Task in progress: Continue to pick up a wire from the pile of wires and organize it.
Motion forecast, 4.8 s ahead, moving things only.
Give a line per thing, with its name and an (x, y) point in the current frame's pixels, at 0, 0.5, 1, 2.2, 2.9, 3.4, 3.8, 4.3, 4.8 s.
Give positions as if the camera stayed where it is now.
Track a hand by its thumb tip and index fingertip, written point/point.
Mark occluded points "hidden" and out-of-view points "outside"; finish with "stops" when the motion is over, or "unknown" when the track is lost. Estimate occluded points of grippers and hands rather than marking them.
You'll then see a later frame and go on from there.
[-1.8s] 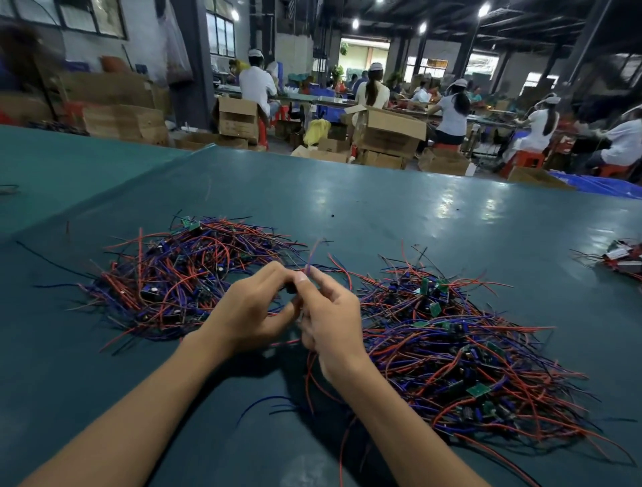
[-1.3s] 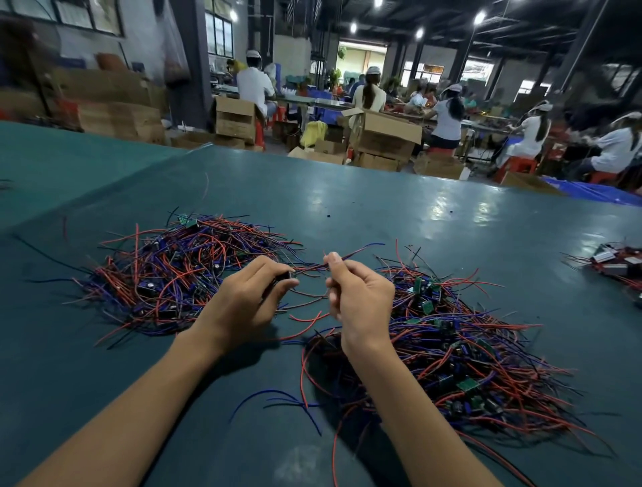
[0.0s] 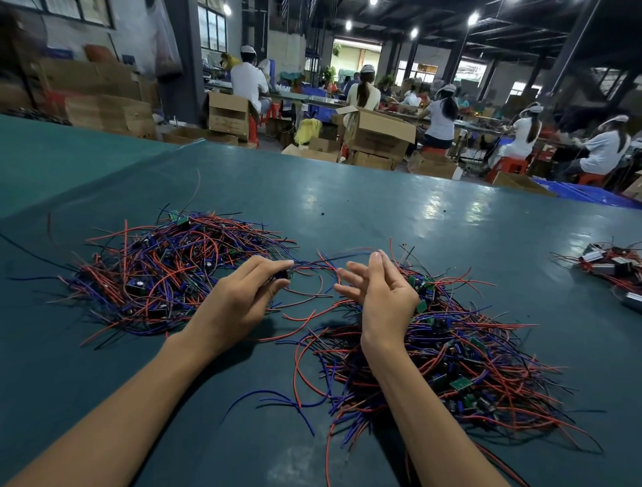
small circuit board with red and blue wires: (287, 270) (301, 273) (341, 262) hidden hidden hidden hidden hidden hidden
small circuit board with red and blue wires: hidden hidden hidden hidden (261, 247) (311, 269) (306, 278) (286, 275) (246, 240)
left hand: (284, 283)/(289, 258) (292, 286)/(296, 263) (276, 272)/(272, 283) (215, 266)/(204, 263) (260, 254)/(255, 236) (302, 277)/(308, 256) (312, 288)/(310, 267) (289, 282)/(285, 266) (237, 235)/(254, 232)
right hand: (372, 257)/(370, 253) (312, 271)/(307, 280) (348, 257)/(342, 271) (412, 251)/(420, 263) (306, 282)/(296, 279) (320, 264)/(310, 272) (318, 270)/(316, 283) (364, 268)/(354, 279) (383, 255)/(372, 253)

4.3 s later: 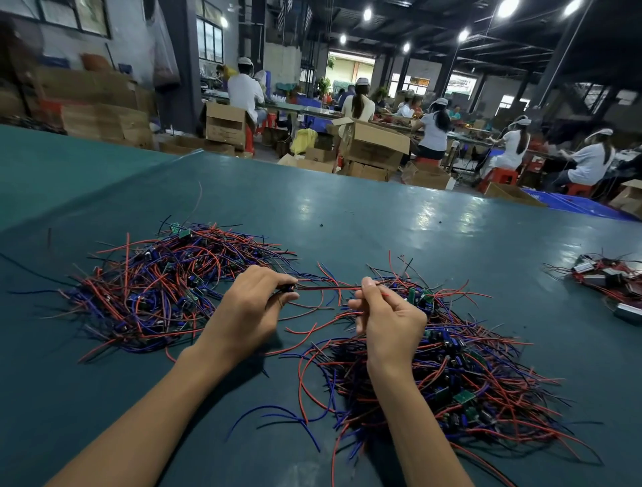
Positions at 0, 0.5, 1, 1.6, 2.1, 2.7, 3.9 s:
small circuit board with red and blue wires: (289, 288) (250, 254) (301, 283) (267, 272) (260, 272) (277, 271) (351, 277)
left hand: (292, 296)/(288, 280) (241, 249)/(258, 246) (302, 276)/(312, 280) (265, 261)/(269, 274) (256, 254)/(259, 269) (275, 264)/(287, 260) (310, 297)/(312, 302)
right hand: (366, 281)/(356, 292) (384, 269)/(374, 267) (300, 297)/(293, 297) (275, 323)/(268, 346) (261, 333)/(284, 358) (309, 298)/(300, 348) (356, 271)/(351, 276)

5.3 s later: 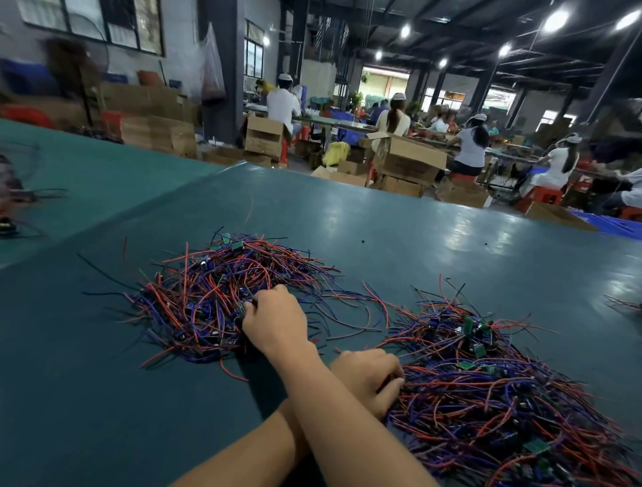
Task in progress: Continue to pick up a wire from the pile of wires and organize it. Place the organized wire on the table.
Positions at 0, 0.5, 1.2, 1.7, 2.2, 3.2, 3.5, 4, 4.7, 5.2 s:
small circuit board with red and blue wires: (251, 305) (306, 257) (349, 323) (363, 323) (362, 336) (353, 333) (366, 325) (359, 316) (339, 296) (327, 293)
right hand: (247, 301)/(257, 309) (313, 252)/(309, 271) (344, 331)/(353, 318) (354, 327)/(368, 327) (361, 329)/(352, 350) (349, 321)/(331, 328) (368, 318)/(358, 325) (356, 318)/(345, 319) (342, 328)/(329, 344) (345, 357)/(355, 392)

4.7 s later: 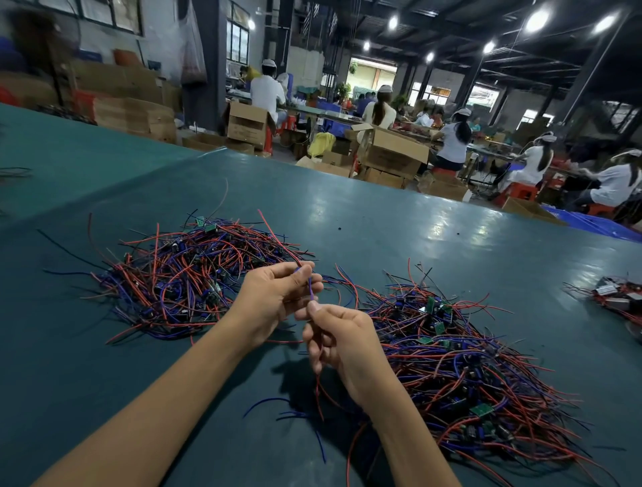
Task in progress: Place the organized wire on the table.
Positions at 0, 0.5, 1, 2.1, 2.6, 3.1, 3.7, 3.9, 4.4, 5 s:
small circuit board with red and blue wires: (305, 275) (294, 272) (289, 265) (332, 270) (483, 315) hidden hidden hidden hidden hidden
small circuit board with red and blue wires: hidden hidden hidden hidden hidden hidden hidden (231, 279) (307, 236) (312, 286)
left hand: (310, 269)/(314, 270) (295, 264)/(299, 268) (288, 264)/(318, 251) (338, 267)/(339, 262) (501, 314)/(480, 306) (344, 250)/(347, 249) (209, 286)/(211, 288) (230, 294)/(212, 290) (307, 233)/(307, 239) (309, 281)/(328, 289)
right hand: (307, 304)/(293, 319) (306, 330)/(314, 362) (374, 281)/(384, 330) (313, 326)/(305, 326) unknown

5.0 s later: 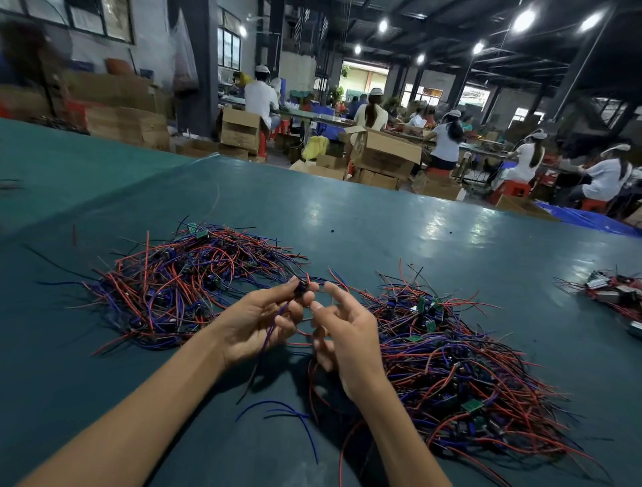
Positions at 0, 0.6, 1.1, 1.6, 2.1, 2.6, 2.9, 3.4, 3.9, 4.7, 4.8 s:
small circuit board with red and blue wires: (301, 288) (315, 311) (316, 320) (315, 322) (306, 332) (297, 327) (301, 330) (291, 282) (294, 298) (268, 272) (269, 271)
left hand: (298, 283)/(318, 291) (316, 301)/(330, 315) (321, 308)/(326, 326) (318, 319)/(313, 330) (312, 341)/(300, 341) (302, 332)/(288, 334) (305, 332)/(301, 341) (290, 279)/(297, 289) (300, 285)/(284, 301) (265, 268)/(284, 271) (266, 268)/(291, 269)
right hand: (312, 304)/(317, 283) (315, 295)/(309, 302) (314, 306)/(307, 307) (326, 301)/(322, 314) (356, 295)/(352, 306) (380, 280)/(367, 285) (389, 276)/(371, 274) (333, 280)/(320, 289) (292, 308)/(275, 323) (288, 299)/(288, 365) (321, 286)/(296, 348)

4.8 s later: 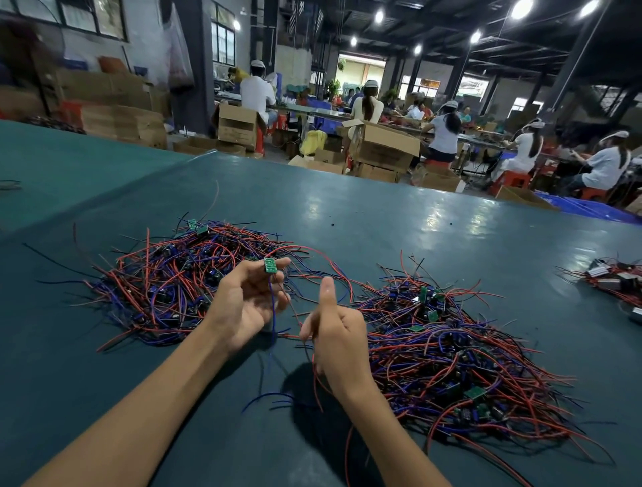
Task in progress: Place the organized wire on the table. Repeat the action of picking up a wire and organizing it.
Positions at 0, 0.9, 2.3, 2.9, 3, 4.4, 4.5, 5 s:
small circuit board with red and blue wires: (271, 265) (295, 267) (435, 338) hidden hidden hidden hidden hidden
small circuit board with red and blue wires: hidden hidden hidden hidden hidden (291, 280) (285, 278) (275, 270)
left hand: (268, 262)/(293, 263) (298, 273)/(296, 259) (395, 336)/(390, 337) (209, 279)/(210, 268) (214, 276)/(224, 265) (285, 283)/(290, 270) (279, 279)/(284, 266) (274, 274)/(276, 258)
right hand: (323, 278)/(300, 340) (305, 305)/(292, 325) (537, 325)/(545, 322) (277, 323)/(276, 319) (268, 333)/(272, 327) (331, 275)/(328, 288) (343, 272)/(339, 285) (380, 274)/(371, 269)

